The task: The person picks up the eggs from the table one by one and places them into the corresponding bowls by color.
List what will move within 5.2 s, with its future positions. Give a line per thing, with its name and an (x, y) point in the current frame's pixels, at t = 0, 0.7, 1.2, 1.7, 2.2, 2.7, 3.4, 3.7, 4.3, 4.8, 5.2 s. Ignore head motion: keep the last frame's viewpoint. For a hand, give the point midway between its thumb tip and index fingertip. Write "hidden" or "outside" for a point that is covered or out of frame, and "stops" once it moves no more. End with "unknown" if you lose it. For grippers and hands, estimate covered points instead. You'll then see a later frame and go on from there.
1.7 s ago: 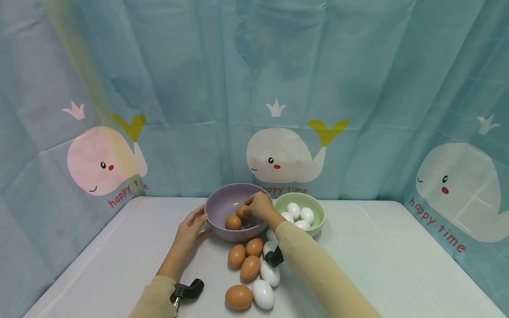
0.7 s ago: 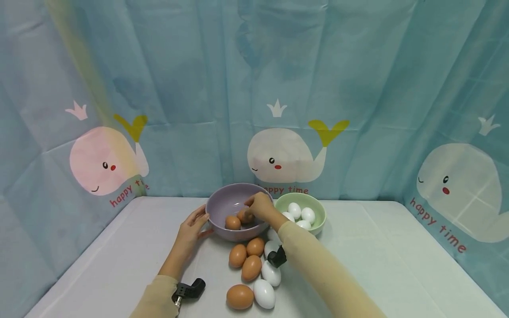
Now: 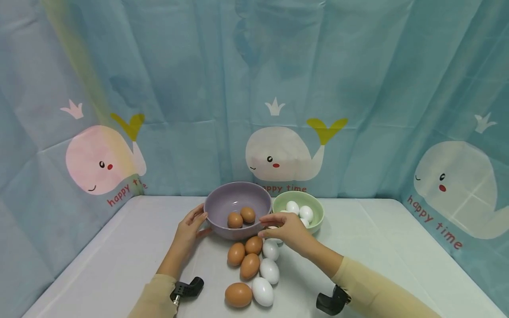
white egg: (270, 271) (270, 271) (270, 271) (269, 271) (268, 270) (269, 270) (275, 246) (283, 223) (286, 205) stops
right hand: (253, 228) (269, 256) (270, 268) (268, 275) (265, 274) (265, 274) (273, 246) (280, 224) (283, 205) stops

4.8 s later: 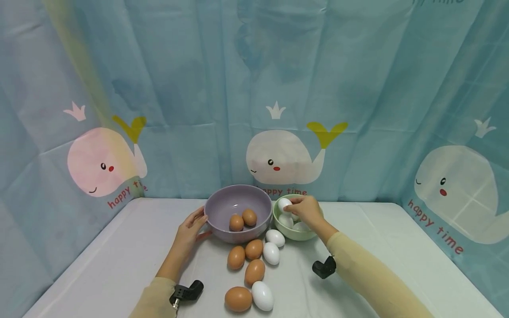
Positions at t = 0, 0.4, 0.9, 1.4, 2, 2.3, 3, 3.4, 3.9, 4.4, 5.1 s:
white egg: (262, 296) (262, 296) (262, 296) (262, 296) (262, 296) (262, 296) (262, 296) (262, 295) (263, 294) (282, 248) (296, 217)
right hand: (281, 206) (280, 207) (281, 210) (281, 208) (279, 239) (274, 258) (266, 288) (260, 298) (258, 296) (277, 247) (291, 215)

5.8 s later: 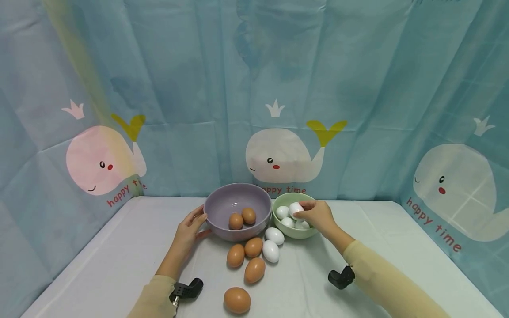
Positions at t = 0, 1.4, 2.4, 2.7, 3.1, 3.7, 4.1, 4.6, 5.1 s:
brown egg: (237, 300) (237, 300) (237, 300) (237, 300) (236, 301) (231, 263) (233, 223) (236, 202) (232, 202)
right hand: (291, 211) (275, 237) (236, 293) (230, 299) (226, 305) (221, 264) (224, 222) (227, 201) (224, 201)

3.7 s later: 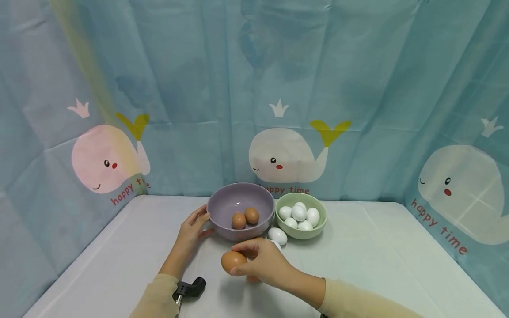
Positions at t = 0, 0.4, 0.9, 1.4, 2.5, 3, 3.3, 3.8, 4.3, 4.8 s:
brown egg: (234, 262) (236, 222) (239, 202) (235, 202) (236, 211) stops
right hand: (224, 263) (227, 221) (230, 200) (227, 200) (228, 211) (227, 207) (227, 208) (245, 227) (254, 247) (254, 259)

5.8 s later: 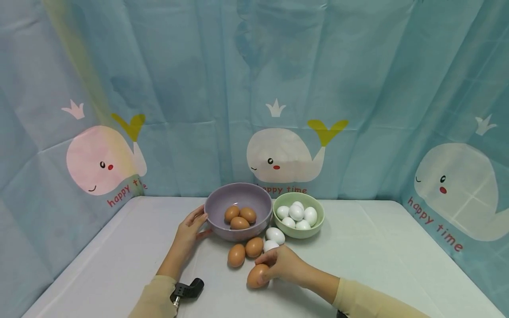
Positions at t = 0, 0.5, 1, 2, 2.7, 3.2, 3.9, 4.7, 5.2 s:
brown egg: (258, 276) (248, 244) (233, 218) (225, 219) stops
right hand: (251, 276) (240, 241) (225, 216) (216, 217) (220, 223) (222, 212) (259, 230) (272, 247) (270, 252)

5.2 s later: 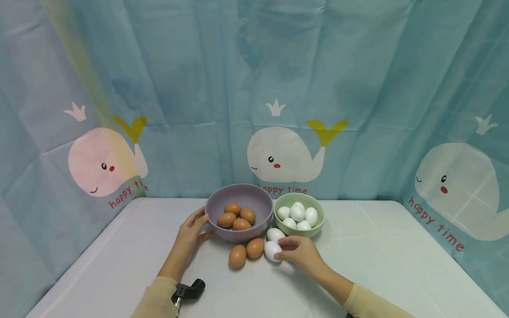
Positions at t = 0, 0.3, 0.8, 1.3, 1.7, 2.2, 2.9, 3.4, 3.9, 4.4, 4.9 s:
white egg: (273, 252) (273, 252) (273, 251) (276, 245) (288, 227) (297, 219) stops
right hand: (271, 253) (272, 254) (270, 253) (274, 246) (287, 227) (294, 220) (294, 221) (277, 233) (262, 247) (256, 251) (250, 251)

